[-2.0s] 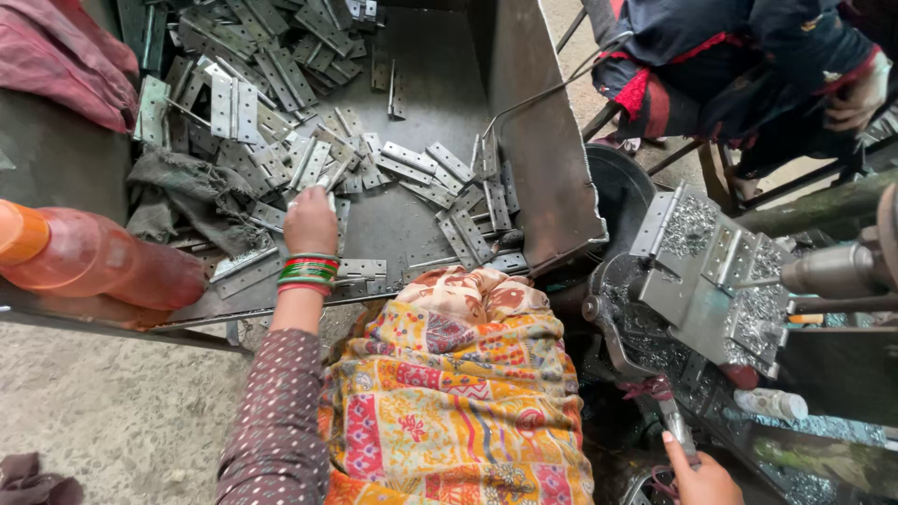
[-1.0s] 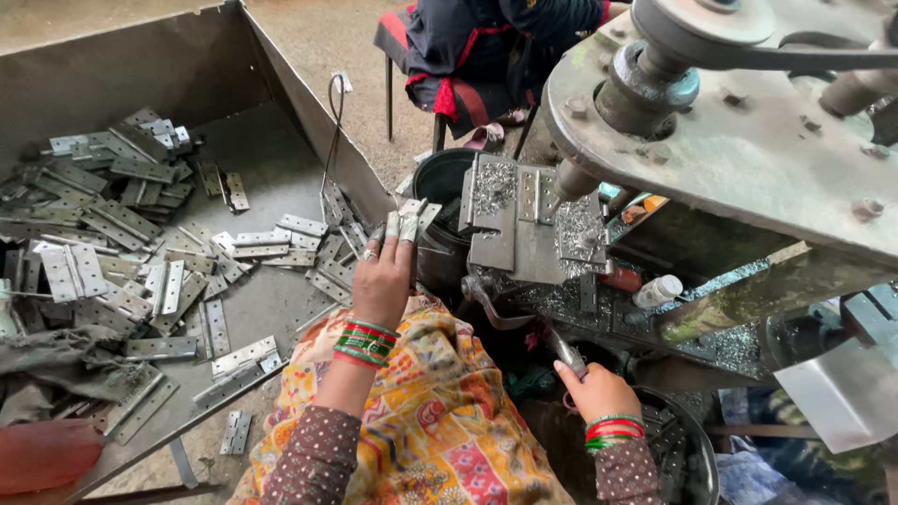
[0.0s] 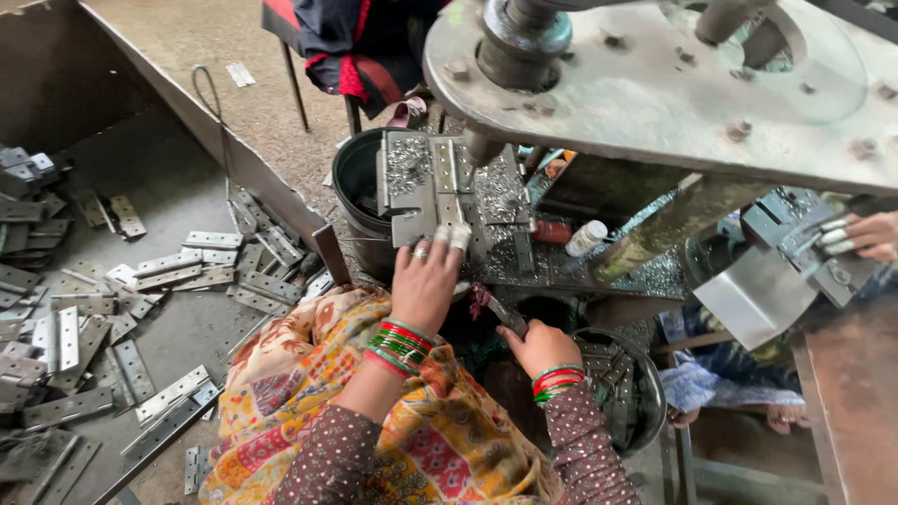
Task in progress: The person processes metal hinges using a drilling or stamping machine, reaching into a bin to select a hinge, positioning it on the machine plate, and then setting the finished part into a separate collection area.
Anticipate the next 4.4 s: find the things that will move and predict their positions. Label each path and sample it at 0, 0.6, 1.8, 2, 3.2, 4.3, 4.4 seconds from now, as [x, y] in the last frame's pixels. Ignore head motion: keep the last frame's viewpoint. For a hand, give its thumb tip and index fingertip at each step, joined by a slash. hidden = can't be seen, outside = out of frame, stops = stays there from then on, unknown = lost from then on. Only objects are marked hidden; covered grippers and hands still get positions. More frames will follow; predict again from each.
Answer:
steel hinge with holes: [456, 224] [454, 207] [457, 186] [455, 179] [458, 207] [460, 214] [461, 206]
left hand: [451, 270]/[458, 249] [457, 241]/[450, 229] [457, 224]/[454, 226] [456, 212]/[451, 217] [460, 256]/[457, 263] [472, 254]/[461, 237] [478, 234]/[459, 226]

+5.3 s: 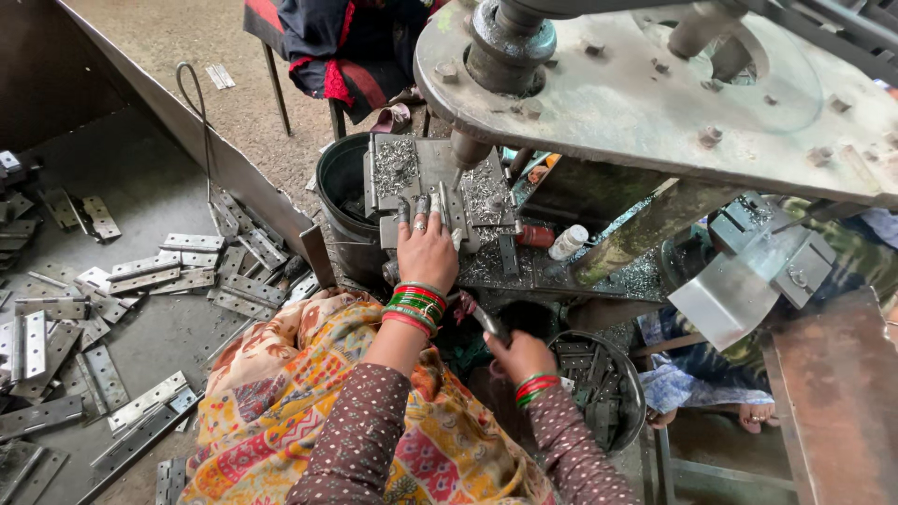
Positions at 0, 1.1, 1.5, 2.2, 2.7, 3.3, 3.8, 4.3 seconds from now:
steel hinge with holes: [442, 208] [436, 184] [439, 179] [437, 162] [444, 171] stops
cloth-wrapped machine lever: [487, 321] [483, 317] [484, 320] [482, 327] [499, 294] stops
left hand: [446, 238]/[439, 227] [438, 213]/[435, 212] [437, 232]/[433, 221] [436, 209]/[429, 210] [290, 394]/[370, 366] [314, 453]/[382, 445] [324, 405]/[393, 376] [293, 356]/[337, 331]
right hand: [486, 337]/[508, 351] [486, 338]/[506, 354] [486, 336]/[508, 348] [482, 342]/[500, 348] [471, 357]/[479, 332] [425, 461]/[420, 420] [406, 429]/[399, 399] [420, 420]/[419, 391]

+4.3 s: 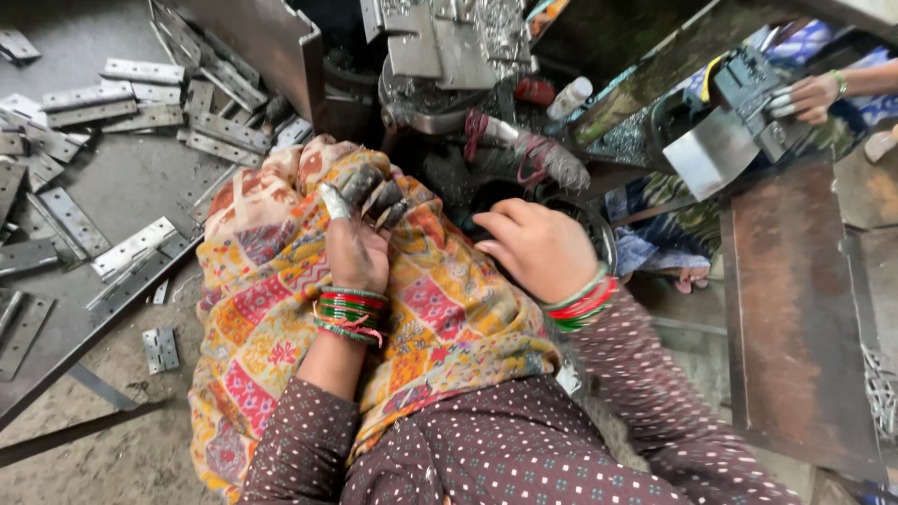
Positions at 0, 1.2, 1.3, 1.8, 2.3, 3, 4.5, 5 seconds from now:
steel hinge with holes: [12, 136] [12, 136] [12, 136] [12, 136] [18, 158] [350, 67] [571, 35] [543, 24]
cloth-wrapped machine lever: [505, 133] [505, 133] [505, 133] [505, 133] [505, 133] [505, 133] [505, 133] [537, 131]
left hand: [327, 192]/[372, 169] [373, 191]/[404, 181] [370, 191]/[394, 177] [296, 193]/[267, 177] [81, 213]/[61, 209] [303, 156]/[304, 142] [481, 92]/[485, 81] [484, 104]/[473, 94]
right hand: [482, 247]/[482, 218] [496, 356]/[506, 337] [472, 316]/[481, 295] [290, 196]/[299, 172] [367, 108]/[381, 91] [620, 59]/[636, 43] [554, 147]/[575, 125] [517, 162]/[542, 163]

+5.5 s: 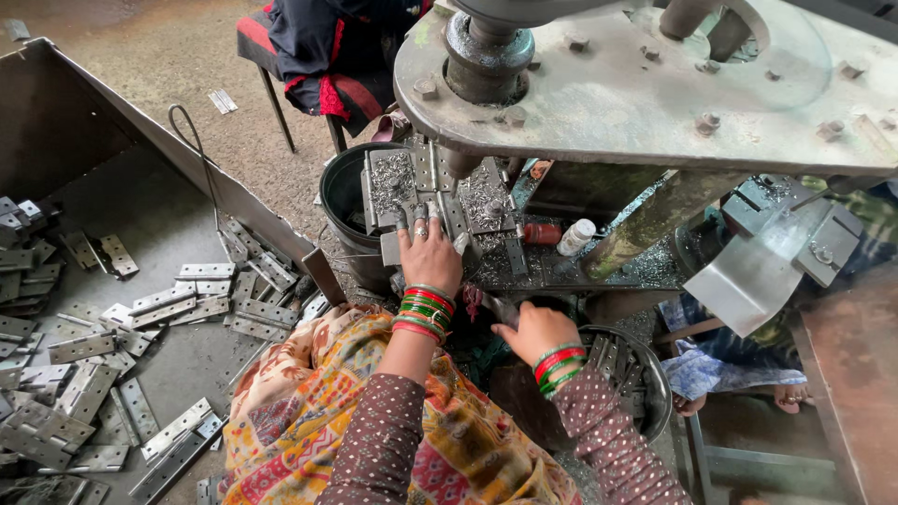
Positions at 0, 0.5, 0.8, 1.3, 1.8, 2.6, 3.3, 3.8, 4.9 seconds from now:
steel hinge with holes: [432, 166] [435, 164] [433, 155] [425, 148] hidden hidden hidden hidden hidden
steel hinge with holes: [441, 219] [442, 217] [442, 205] [435, 191] [432, 174] [457, 268] [442, 240] [440, 210] [441, 197]
cloth-wrapped machine lever: [498, 307] [494, 334] [494, 331] [493, 328] [493, 323] [491, 318] [494, 319] [491, 331] [493, 329]
left hand: [448, 247]/[439, 241] [449, 248]/[441, 241] [448, 230]/[443, 230] [440, 227]/[438, 229] [437, 215]/[435, 219] [449, 292]/[450, 273] [446, 276]/[430, 251] [449, 247]/[441, 243] [444, 231]/[440, 230]
right hand: [495, 328]/[528, 325] [490, 353]/[519, 337] [493, 353]/[521, 347] [495, 352]/[518, 355] [495, 347]/[519, 349] [492, 343]/[520, 341] [492, 341]/[522, 341] [490, 354]/[515, 355] [491, 348]/[520, 351]

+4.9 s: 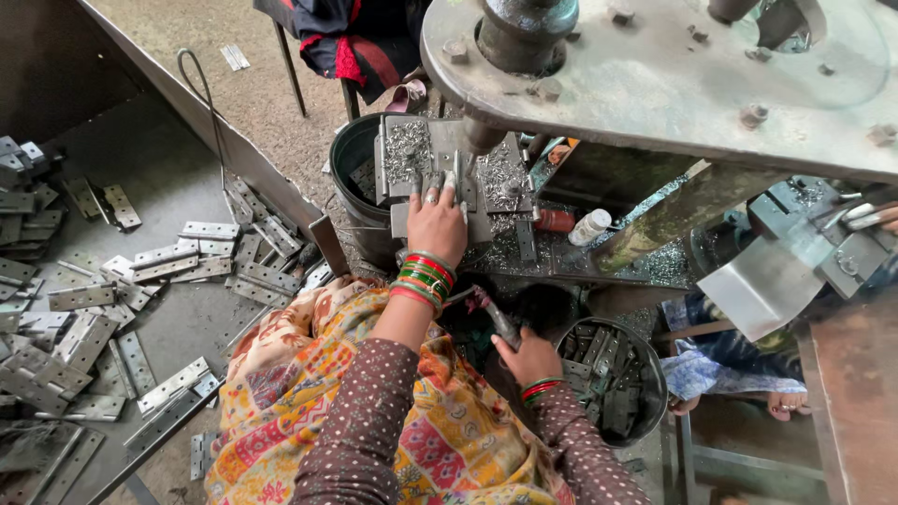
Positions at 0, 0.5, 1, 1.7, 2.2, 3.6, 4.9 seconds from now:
steel hinge with holes: [456, 180] [450, 164] [455, 154] [451, 153] [451, 153] [451, 153] [441, 144]
steel hinge with holes: [87, 341] [87, 341] [87, 341] [87, 341] [60, 340] [258, 269] [444, 198]
cloth-wrapped machine lever: [498, 318] [493, 322] [497, 325] [502, 307] [508, 298] [501, 306] [491, 317]
left hand: [457, 214]/[453, 214] [451, 205]/[447, 207] [458, 200]/[455, 204] [178, 331]/[175, 313] [65, 362]/[60, 358] [257, 287]/[228, 248] [454, 233]/[444, 232]
right hand: [495, 338]/[523, 343] [488, 341]/[514, 348] [492, 343]/[517, 348] [499, 325]/[525, 338] [506, 321]/[532, 331] [495, 325]/[523, 328] [489, 333]/[513, 338]

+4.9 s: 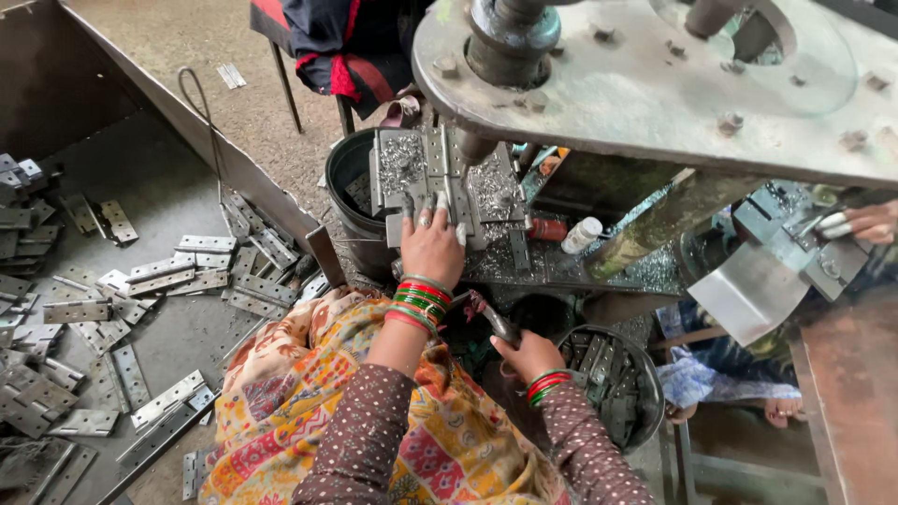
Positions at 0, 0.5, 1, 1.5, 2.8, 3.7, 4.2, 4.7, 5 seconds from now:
steel hinge with holes: [448, 203] [449, 208] [453, 193] [449, 180] [454, 231] [456, 217] [452, 206] stops
left hand: [458, 237]/[449, 236] [454, 243]/[448, 240] [454, 223]/[450, 224] [448, 215]/[446, 218] [460, 250]/[460, 235] [462, 256]/[455, 247] [459, 247]/[450, 237] stops
right hand: [494, 335]/[517, 340] [488, 347]/[514, 351] [489, 350]/[511, 358] [487, 347]/[510, 356] [496, 331]/[521, 348] [498, 330]/[523, 342] [495, 342]/[515, 355] [498, 332]/[526, 341] [492, 347]/[512, 355]

